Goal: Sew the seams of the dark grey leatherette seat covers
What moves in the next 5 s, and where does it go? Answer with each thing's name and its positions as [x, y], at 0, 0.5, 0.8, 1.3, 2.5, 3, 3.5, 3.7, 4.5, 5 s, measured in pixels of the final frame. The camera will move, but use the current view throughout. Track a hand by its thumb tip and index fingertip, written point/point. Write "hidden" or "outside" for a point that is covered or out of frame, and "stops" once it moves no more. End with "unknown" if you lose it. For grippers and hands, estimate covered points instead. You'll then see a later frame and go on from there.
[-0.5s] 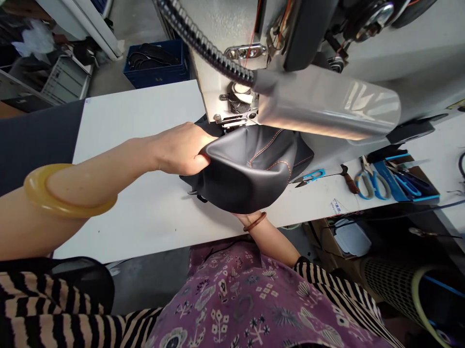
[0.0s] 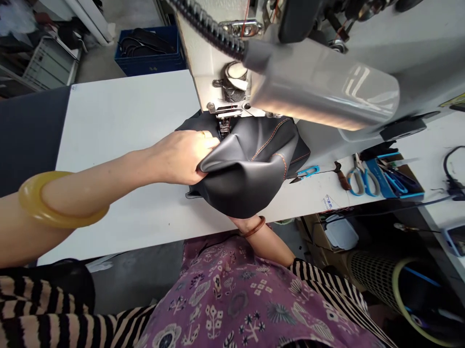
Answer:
dark grey leatherette seat cover: [246, 169] [241, 170] [239, 139] [227, 165] [228, 170] [234, 162] [222, 162] [219, 162] [218, 158] [221, 161]
left hand: [210, 161]/[205, 164] [207, 162]/[216, 158] [208, 166]/[213, 158] [206, 166]/[223, 153] [214, 158]/[219, 157] [224, 159]/[228, 144] [184, 136]/[186, 143] [187, 145]/[187, 157] [211, 147]/[211, 157] [213, 144]/[212, 155]
right hand: [234, 231]/[215, 219] [197, 229]/[193, 236] [204, 217]/[205, 187] [238, 171]/[231, 167] [244, 156]/[232, 152] [247, 143]/[236, 141] [245, 147]/[232, 148] [244, 152]/[225, 143] [240, 155]/[228, 150] [247, 148]/[230, 144]

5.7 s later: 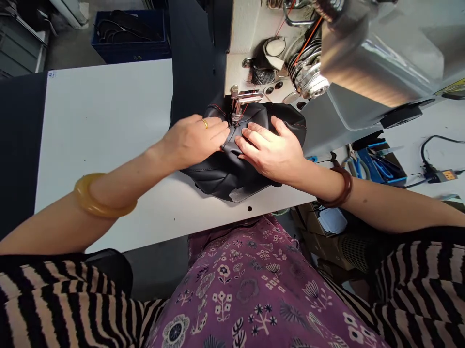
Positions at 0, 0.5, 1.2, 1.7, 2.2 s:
dark grey leatherette seat cover: [225, 153] [231, 146] [231, 137] [224, 138] [219, 133]
left hand: [222, 139]/[228, 136] [226, 139]/[228, 131] [228, 137]/[228, 129] [234, 149]/[232, 135] [239, 143]/[230, 134]
right hand: [240, 152]/[234, 143] [248, 139]/[238, 139] [255, 127]/[241, 130] [244, 162]/[238, 143] [247, 143]/[242, 136]

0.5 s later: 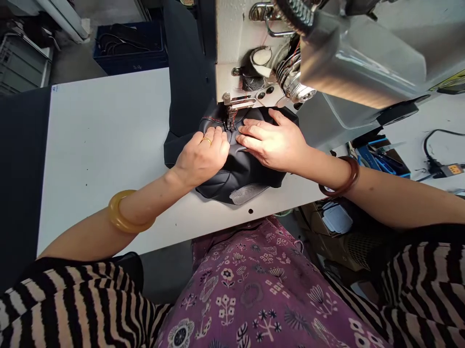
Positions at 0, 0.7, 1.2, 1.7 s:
dark grey leatherette seat cover: [229, 150] [228, 142] [221, 143] [216, 138]
left hand: [223, 143]/[225, 136] [225, 142]/[225, 133] [232, 153]/[229, 139] [236, 147]/[227, 138]
right hand: [245, 143]/[236, 143] [251, 130]/[238, 134] [242, 166]/[236, 147] [244, 147]/[239, 139]

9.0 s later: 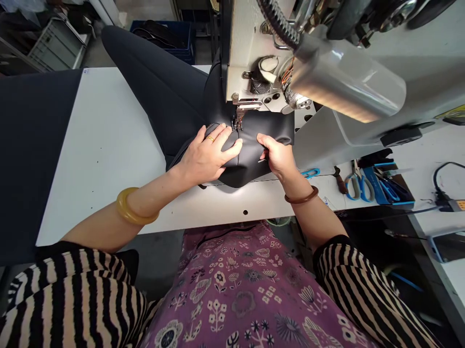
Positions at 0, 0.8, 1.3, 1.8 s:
left hand: [222, 161]/[240, 145] [218, 167]/[238, 151] [222, 161]/[239, 158] [218, 150]/[237, 148]
right hand: [255, 137]/[258, 144] [240, 173]/[253, 165] [259, 136]/[265, 155] [260, 120]/[266, 139]

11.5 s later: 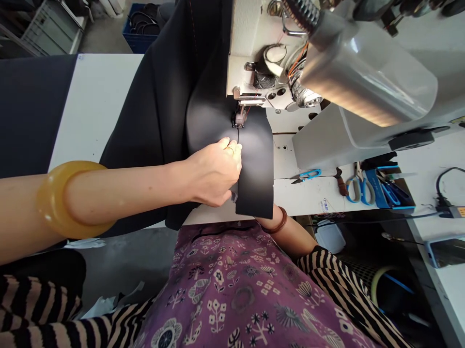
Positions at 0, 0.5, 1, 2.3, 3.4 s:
dark grey leatherette seat cover: [189, 121] [182, 116] [178, 113] [172, 104] [180, 154]
left hand: [227, 184]/[233, 164] [224, 163]/[234, 157] [225, 149]/[235, 150] [220, 119]/[229, 122] [216, 69]/[219, 76]

